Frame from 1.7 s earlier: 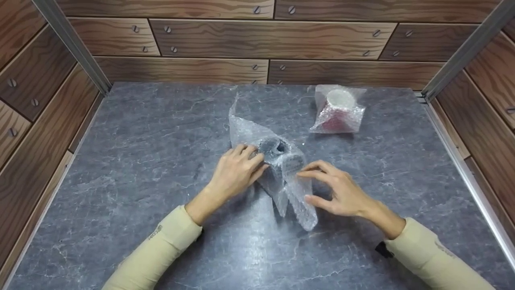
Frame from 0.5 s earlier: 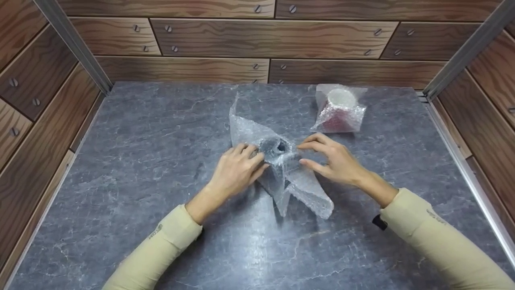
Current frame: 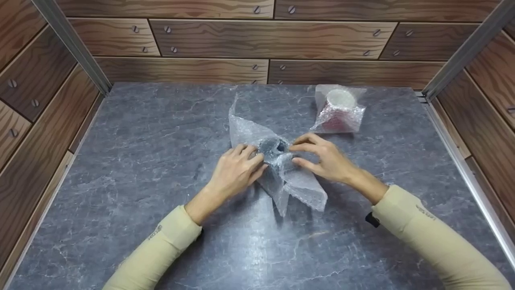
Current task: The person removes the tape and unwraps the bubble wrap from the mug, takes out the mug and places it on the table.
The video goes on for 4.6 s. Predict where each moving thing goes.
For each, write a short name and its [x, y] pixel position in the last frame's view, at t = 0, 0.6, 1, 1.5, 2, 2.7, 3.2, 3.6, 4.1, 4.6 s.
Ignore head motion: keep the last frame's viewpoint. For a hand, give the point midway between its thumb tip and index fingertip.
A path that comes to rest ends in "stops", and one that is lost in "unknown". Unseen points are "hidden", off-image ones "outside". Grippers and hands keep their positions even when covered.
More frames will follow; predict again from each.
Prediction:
clear bubble wrap sheet: [276, 161] [275, 161] [275, 161] [275, 161] [276, 162] [277, 162] [276, 161] [273, 160] [267, 158] [256, 155]
left hand: [271, 164] [269, 163] [268, 163] [268, 163] [275, 166] [278, 166] [276, 165] [270, 164] [262, 162] [249, 163]

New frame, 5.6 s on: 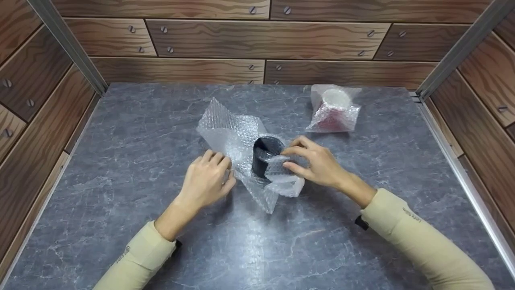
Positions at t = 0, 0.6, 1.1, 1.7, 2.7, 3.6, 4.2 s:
clear bubble wrap sheet: [246, 155] [246, 157] [245, 157] [244, 159] [242, 161] [240, 165] [239, 166]
left hand: [237, 173] [243, 172] [240, 164] [223, 165] [210, 173] [210, 190] [209, 194]

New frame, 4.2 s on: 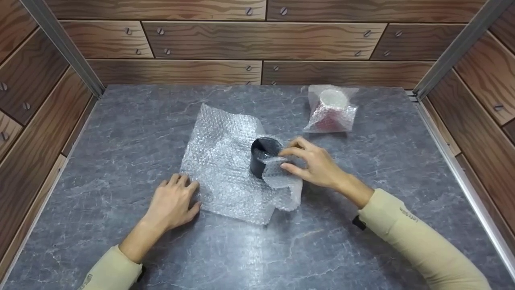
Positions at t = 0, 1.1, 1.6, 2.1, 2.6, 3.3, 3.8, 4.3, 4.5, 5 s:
clear bubble wrap sheet: [237, 168] [239, 172] [239, 172] [239, 172] [239, 172] [244, 178] stops
left hand: [207, 196] [210, 192] [229, 176] [247, 164] [259, 160] [266, 162] stops
right hand: [287, 165] [287, 165] [287, 164] [287, 164] [287, 165] [287, 165] [288, 166] [285, 165] [281, 166] [275, 171]

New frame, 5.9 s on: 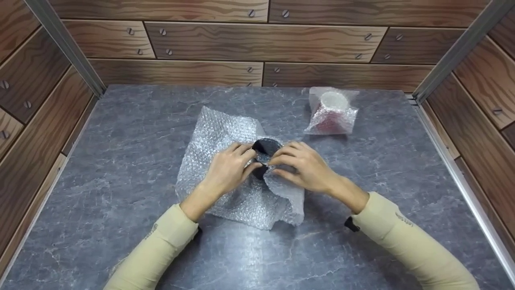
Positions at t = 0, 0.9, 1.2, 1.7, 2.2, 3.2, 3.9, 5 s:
clear bubble wrap sheet: [247, 179] [248, 179] [249, 178] [251, 179] [251, 179] [253, 180] [256, 181] [260, 181]
right hand: [278, 173] [286, 172] [288, 172] [291, 175] [294, 177] [304, 178] [315, 178] [332, 171]

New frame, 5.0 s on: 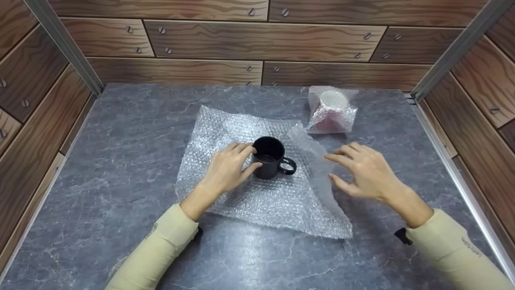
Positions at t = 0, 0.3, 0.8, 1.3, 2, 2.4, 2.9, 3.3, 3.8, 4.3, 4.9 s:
right hand: [332, 169] [337, 168] [341, 166] [343, 168] [345, 172] [341, 174] [339, 175] [337, 172] [320, 169] [304, 169] [296, 170]

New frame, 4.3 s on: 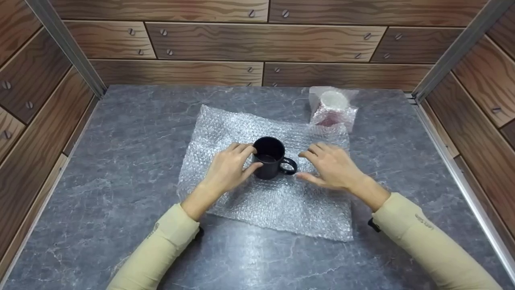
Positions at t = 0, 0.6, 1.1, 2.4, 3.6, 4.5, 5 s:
clear bubble wrap sheet: [268, 180] [268, 180] [268, 180] [268, 180] [265, 181] [259, 174] [251, 172]
black mug: [269, 158] [269, 158] [269, 158] [268, 157] [267, 162] [280, 167] [294, 162]
left hand: [267, 161] [267, 162] [267, 162] [253, 167] [248, 188] [240, 189] [232, 188]
right hand: [304, 169] [297, 170] [292, 169] [294, 167] [297, 168] [311, 173] [325, 170]

